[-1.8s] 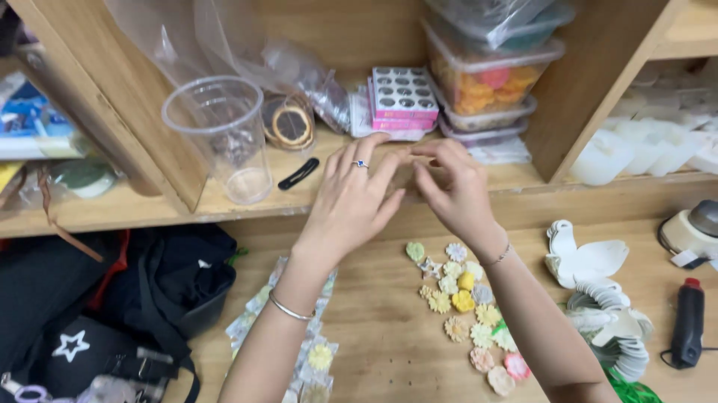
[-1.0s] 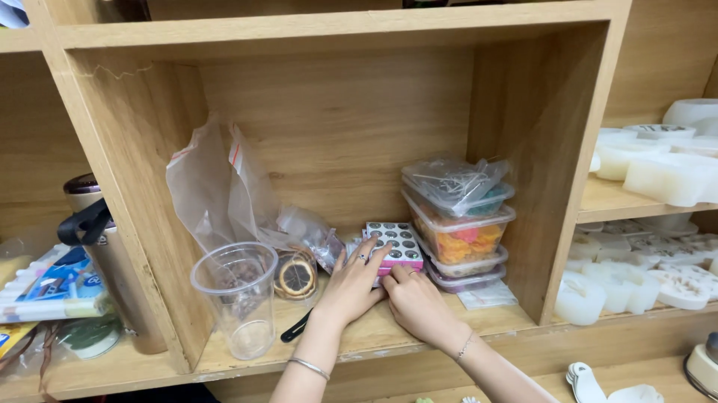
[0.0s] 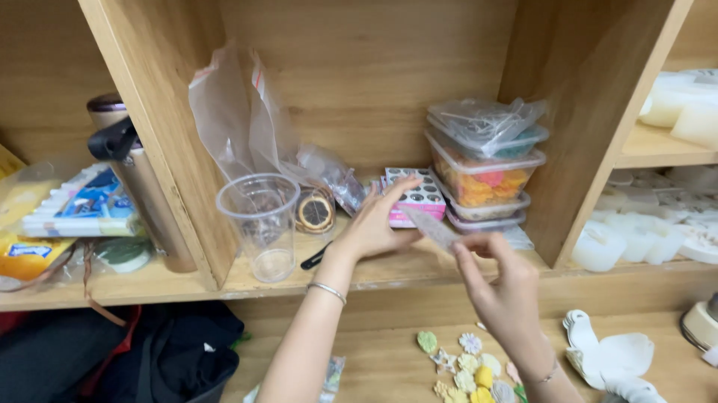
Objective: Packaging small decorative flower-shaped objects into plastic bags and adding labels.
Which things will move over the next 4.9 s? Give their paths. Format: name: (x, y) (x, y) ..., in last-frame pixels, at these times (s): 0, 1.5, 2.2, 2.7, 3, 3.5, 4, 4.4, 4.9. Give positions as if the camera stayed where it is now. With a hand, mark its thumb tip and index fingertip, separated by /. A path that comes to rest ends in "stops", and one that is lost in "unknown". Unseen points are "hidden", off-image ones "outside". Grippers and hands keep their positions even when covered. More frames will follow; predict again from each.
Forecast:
small clear printed plastic bag: (433, 229) outside outside outside outside outside outside outside outside
pale yellow daisy ornament: (458, 396) (458, 396) (458, 396) (458, 396) (458, 396) (458, 396) (458, 396) (458, 396) (415, 341)
left hand: (417, 233)/(417, 179) outside outside outside outside outside outside outside outside
right hand: (456, 252)/(464, 249) outside outside outside outside outside outside (431, 394)/(433, 361) outside/(421, 377)

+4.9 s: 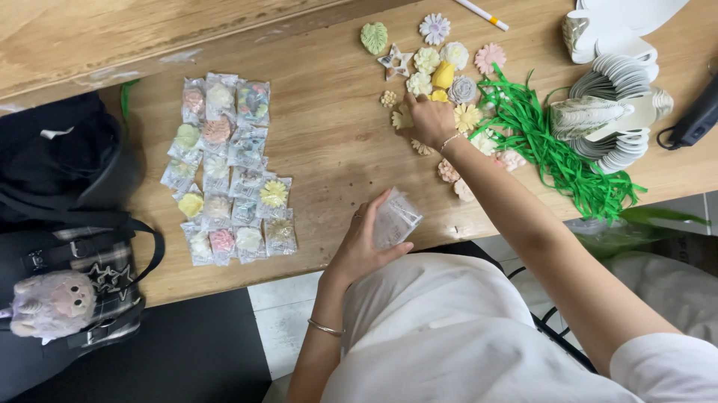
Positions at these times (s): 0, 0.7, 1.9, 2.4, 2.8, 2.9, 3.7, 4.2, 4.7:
small clear printed plastic bag: (395, 219) (439, 176) (483, 179) (464, 195) (432, 211) (420, 214) (375, 224) (383, 207) (405, 211)
pale yellow daisy ornament: (403, 116) (522, 107) (606, 87) (572, 131) (532, 164) (507, 173) (439, 228) (426, 236) (424, 250)
left hand: (410, 249)/(386, 191) (461, 202)/(422, 141) (499, 206)/(469, 145) (481, 220)/(453, 163) (447, 235)/(421, 179) (434, 238)/(409, 182) (388, 248)/(368, 190) (391, 234)/(366, 173) (401, 237)/(401, 173)
right hand: (398, 136)/(409, 98) (520, 92)/(485, 76) (565, 75)/(533, 65) (543, 95)/(508, 88) (514, 123)/(468, 109) (498, 126)/(454, 115) (439, 191)/(436, 160) (445, 196)/(431, 164) (432, 219)/(430, 186)

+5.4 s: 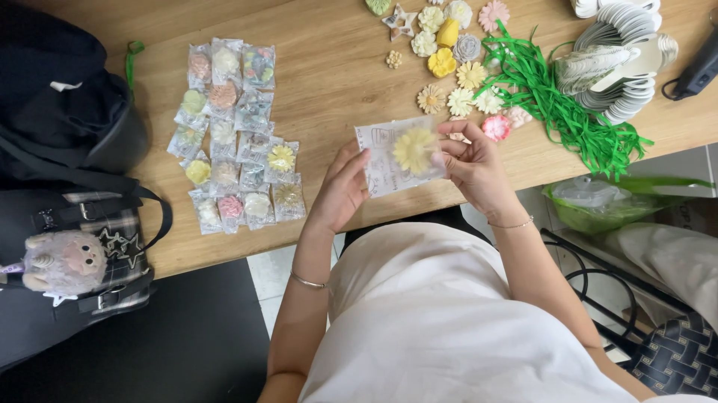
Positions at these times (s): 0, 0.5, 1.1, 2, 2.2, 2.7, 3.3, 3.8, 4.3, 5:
small clear printed plastic bag: (398, 154) (413, 152) (400, 157) (408, 157) (418, 171) (421, 147) (411, 159) (422, 153) (407, 158) (367, 174)
pale yellow daisy ornament: (415, 150) (417, 149) (389, 156) (391, 159) (410, 187) (418, 169) (410, 171) (429, 166) (413, 171) (374, 179)
left hand: (362, 154)/(362, 139) (405, 160)/(408, 142) (406, 162)/(398, 143) (404, 169)/(402, 149) (365, 147)/(402, 152) (398, 137)/(408, 142) (385, 145)/(397, 152) (409, 181)/(387, 121) (409, 181)/(402, 151) (352, 198)/(350, 183)
right hand: (437, 155)/(439, 131) (455, 138)/(449, 137) (428, 165)/(439, 162) (459, 147)/(465, 131) (461, 138)/(472, 120) (466, 120)/(476, 95) (441, 140)/(443, 131) (451, 117)/(450, 117) (428, 133)/(427, 134) (395, 148)/(402, 154)

